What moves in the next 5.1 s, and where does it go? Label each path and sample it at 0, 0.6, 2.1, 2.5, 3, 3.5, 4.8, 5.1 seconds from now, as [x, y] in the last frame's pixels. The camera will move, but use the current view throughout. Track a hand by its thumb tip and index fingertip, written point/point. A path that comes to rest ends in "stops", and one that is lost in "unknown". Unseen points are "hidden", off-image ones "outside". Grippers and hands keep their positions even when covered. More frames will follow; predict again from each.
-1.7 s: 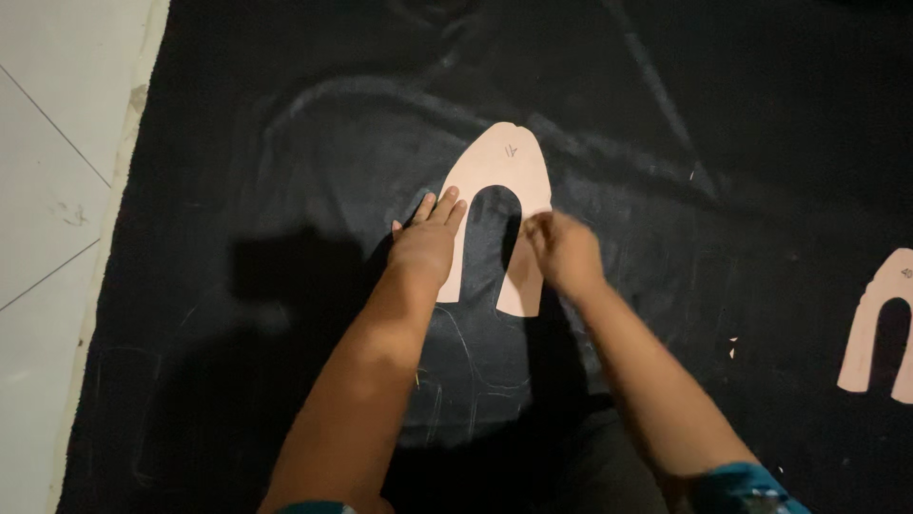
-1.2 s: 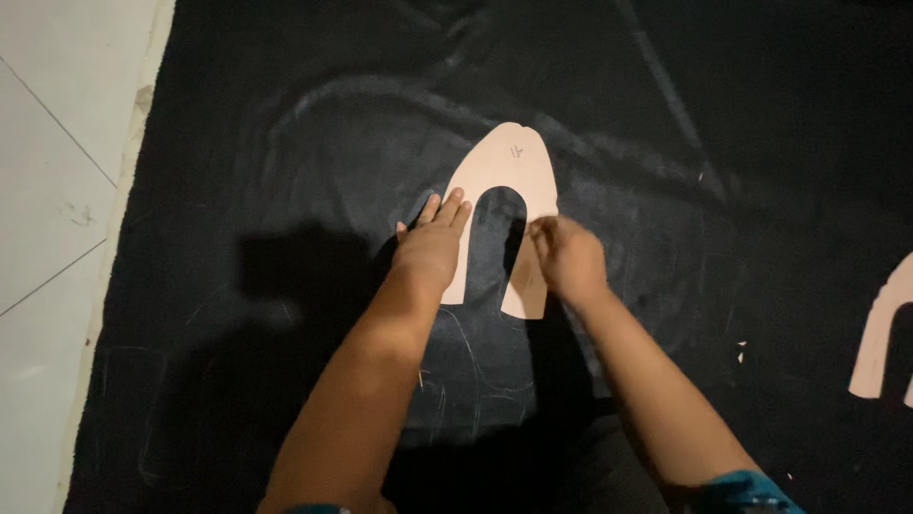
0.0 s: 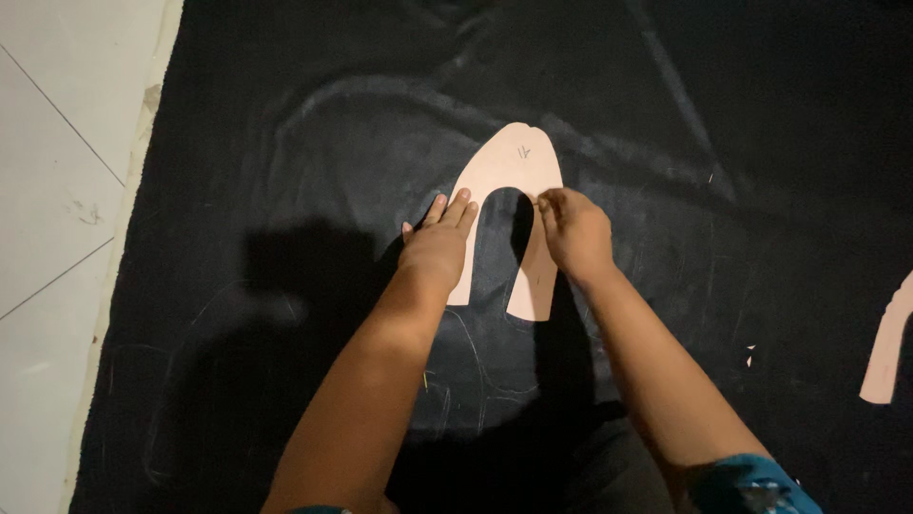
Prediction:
thin marking pen refill: [534, 200] [483, 218] [474, 294] [474, 305] [476, 298] [476, 310] [448, 310] [450, 313]
left hand: [428, 258]/[476, 204] [452, 246]/[477, 199] [429, 271]/[475, 205] [440, 284]/[475, 205] [426, 264]/[477, 201] [434, 277]/[478, 201] stops
right hand: [542, 198]/[548, 194] [488, 228]/[488, 221] [484, 303]/[480, 293] [485, 315]/[481, 307] [487, 313]/[482, 304] [487, 323]/[481, 312] [456, 320]/[448, 310] [456, 321]/[450, 311]

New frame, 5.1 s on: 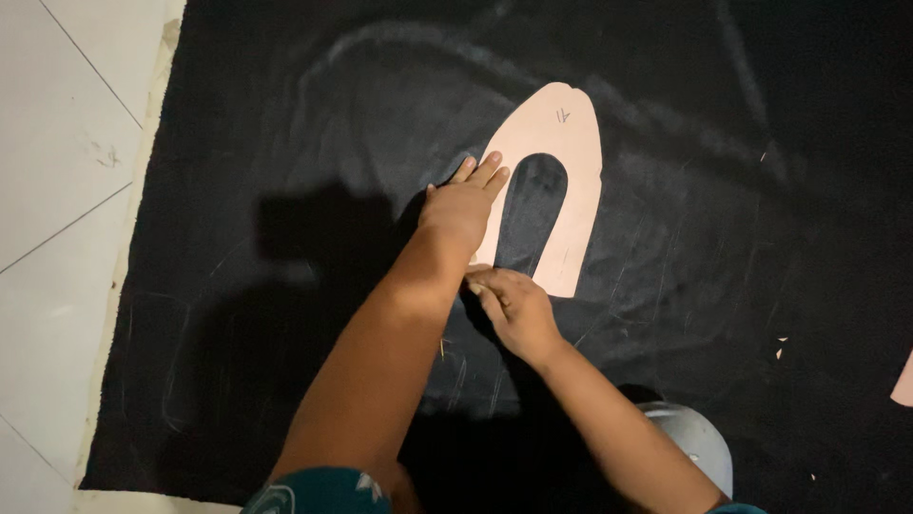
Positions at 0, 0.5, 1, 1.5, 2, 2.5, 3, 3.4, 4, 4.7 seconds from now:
pink U-shaped shoe template marked 41: [548, 134] [548, 134] [548, 134] [548, 134] [548, 134] [555, 131] [491, 4] [537, 298] [517, 342] [510, 271]
thin marking pen refill: [472, 283] [470, 278] [472, 277] [501, 280] [516, 197] [599, 337] [590, 320] [601, 362] [597, 328] [582, 260]
left hand: [455, 237]/[504, 169] [457, 240]/[507, 166] [456, 248]/[504, 169] [452, 235]/[510, 164] [463, 253]/[506, 169] [509, 248]/[462, 174] [423, 173]/[425, 142] [427, 266]/[441, 255] [278, 292]/[258, 229] [202, 154]/[141, 120]
right hand: [479, 290]/[473, 280] [466, 289]/[465, 278] [469, 289]/[467, 279] [509, 289]/[506, 281] [528, 204]/[527, 197] [580, 332]/[569, 348] [573, 320]/[561, 305] [634, 324]/[570, 340] [575, 327]/[568, 333] [544, 249]/[562, 254]

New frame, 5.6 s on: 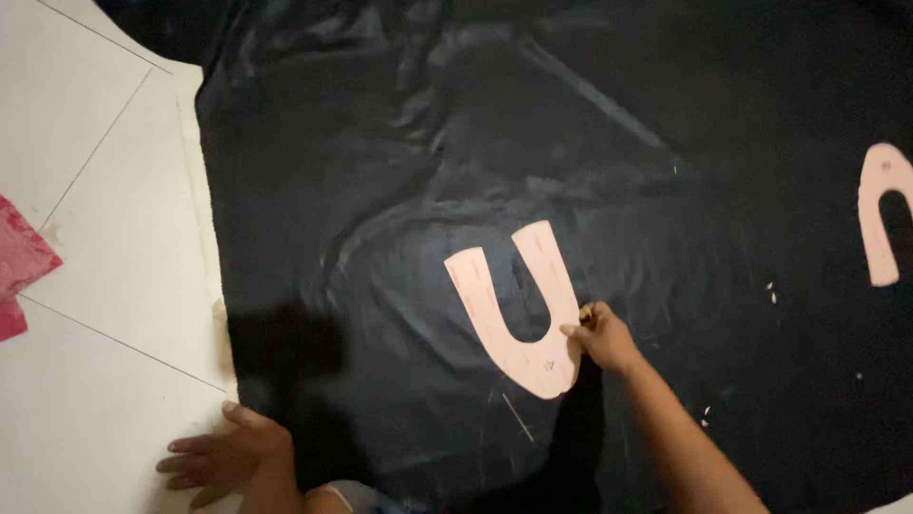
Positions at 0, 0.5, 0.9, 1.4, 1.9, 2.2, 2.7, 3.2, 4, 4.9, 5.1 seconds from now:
pink U-shaped shoe template marked 41: [536, 356] [452, 367] [445, 369] [445, 369] [433, 394] stops
thin marking pen refill: [589, 313] [513, 330] [525, 346] [542, 367] [495, 345] [512, 360] [508, 364] stops
thin yellow stick: [518, 417] [518, 417] [485, 436] [517, 435] [545, 433] hidden hidden hidden hidden hidden hidden
left hand: [224, 405]/[152, 453] [217, 388]/[151, 444] [226, 389]/[154, 441] [397, 376]/[353, 336] [388, 373]/[381, 348] [382, 402]/[360, 356] [394, 400]/[375, 349] [388, 394]/[379, 351] [388, 394]/[381, 356] [393, 400]/[377, 352] [393, 401]/[378, 353]
right hand: [559, 321]/[574, 314] [491, 339]/[504, 329] [490, 446]/[495, 415] [525, 375]/[534, 360] [482, 355]/[475, 335] [502, 370]/[497, 350] [498, 375]/[489, 352] [498, 375]/[488, 358] [495, 376]/[487, 355] stops

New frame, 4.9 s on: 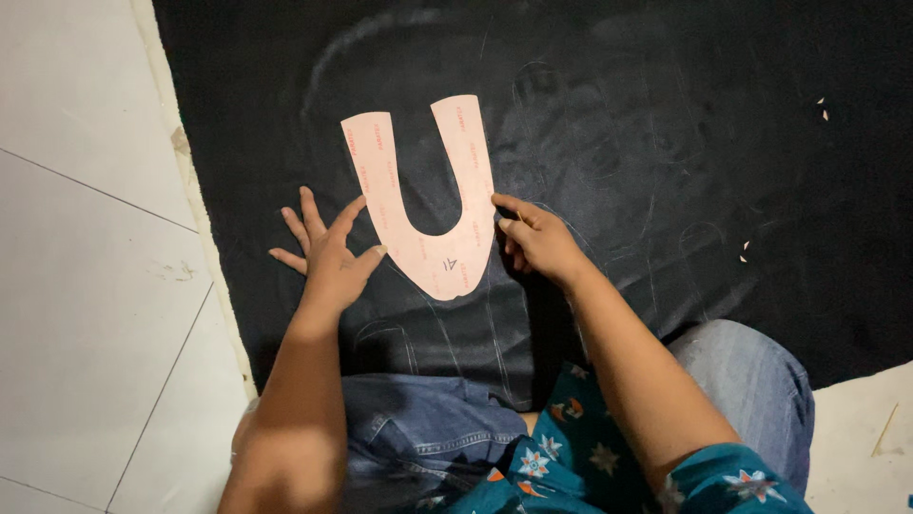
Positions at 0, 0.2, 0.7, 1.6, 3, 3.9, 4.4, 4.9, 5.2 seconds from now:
thin marking pen refill: [518, 216] [517, 215] [520, 214] [519, 214] [501, 212] [496, 216] [499, 216] [472, 190] [380, 225]
left hand: [392, 250]/[370, 200] [392, 251]/[371, 200] [389, 252]/[370, 201] [388, 251]/[369, 201] [382, 241]/[360, 195] [379, 244]/[374, 202] [399, 256]/[384, 210] [437, 257]/[404, 221] [450, 270]/[420, 264]
right hand: [506, 223]/[495, 199] [505, 224]/[494, 199] [508, 225]/[496, 199] [506, 225]/[495, 199] [498, 238]/[511, 190] [495, 240]/[497, 195] [509, 229]/[496, 193] [474, 182]/[472, 183] [388, 225]/[383, 222]

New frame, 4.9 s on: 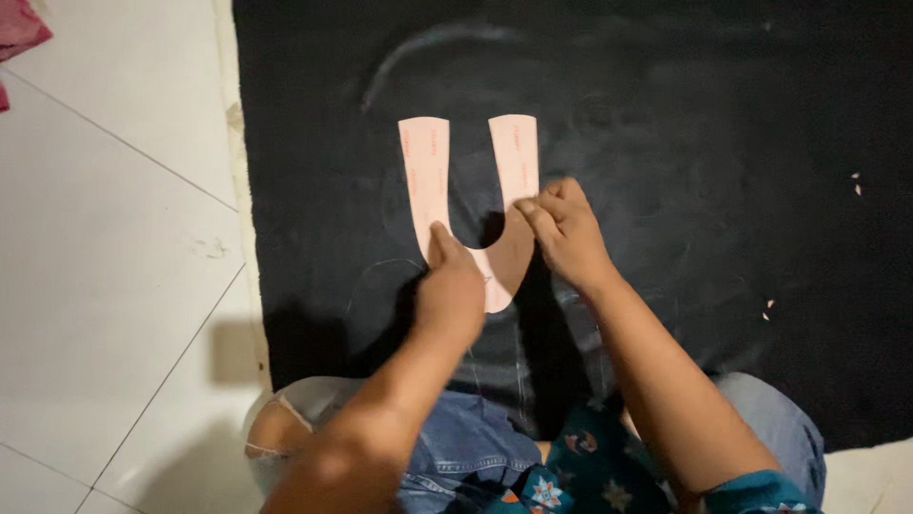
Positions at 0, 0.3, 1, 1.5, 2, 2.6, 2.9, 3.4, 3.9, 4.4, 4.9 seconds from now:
thin marking pen refill: [519, 211] [424, 233] [420, 231] [413, 201] [409, 162] [405, 115] [416, 119] [423, 119] [454, 129] [455, 178] [457, 226]
left hand: [470, 271]/[442, 231] [478, 286]/[446, 275] [479, 262]/[461, 268] [474, 258]/[462, 257] [464, 253]/[452, 222] [446, 250]/[437, 188] [445, 258]/[440, 197] [448, 256]/[441, 195] [451, 257]/[439, 192] [456, 259]/[441, 198] [443, 249]/[439, 196]
right hand: [524, 204]/[520, 204] [434, 233]/[427, 229] [440, 245]/[425, 237] [414, 193]/[416, 198] [421, 179]/[420, 177] [406, 113]/[410, 110] [419, 122]/[423, 117] [424, 122]/[427, 115] [458, 133]/[455, 128] [455, 132]/[457, 123] [468, 240]/[463, 230]

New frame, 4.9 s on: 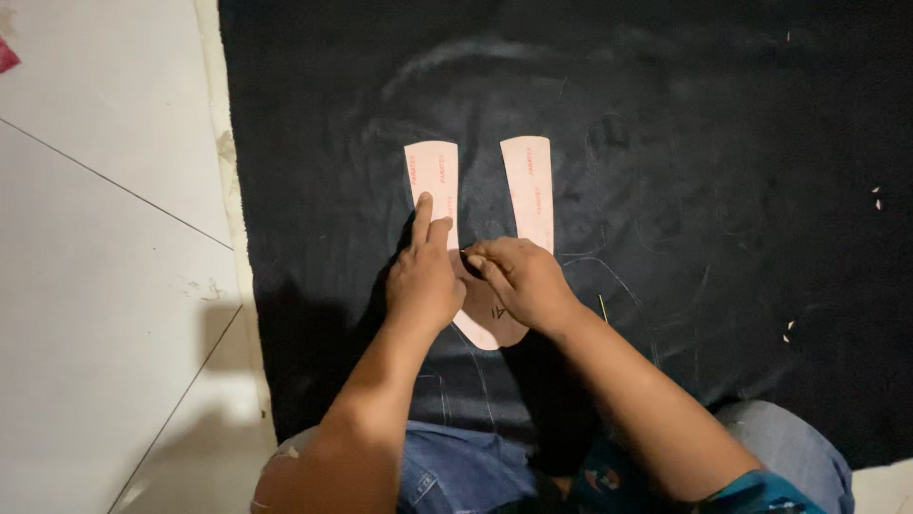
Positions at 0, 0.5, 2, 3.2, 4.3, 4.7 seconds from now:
thin marking pen refill: [466, 253] [498, 281] [522, 221] [543, 133] [560, 139] [533, 138]
left hand: [451, 276]/[446, 219] [460, 286]/[447, 224] stops
right hand: [479, 268]/[474, 256] [503, 284]/[502, 278] [528, 221]/[535, 211] [530, 134]/[527, 135] [562, 129]/[566, 129] [518, 141]/[520, 139]

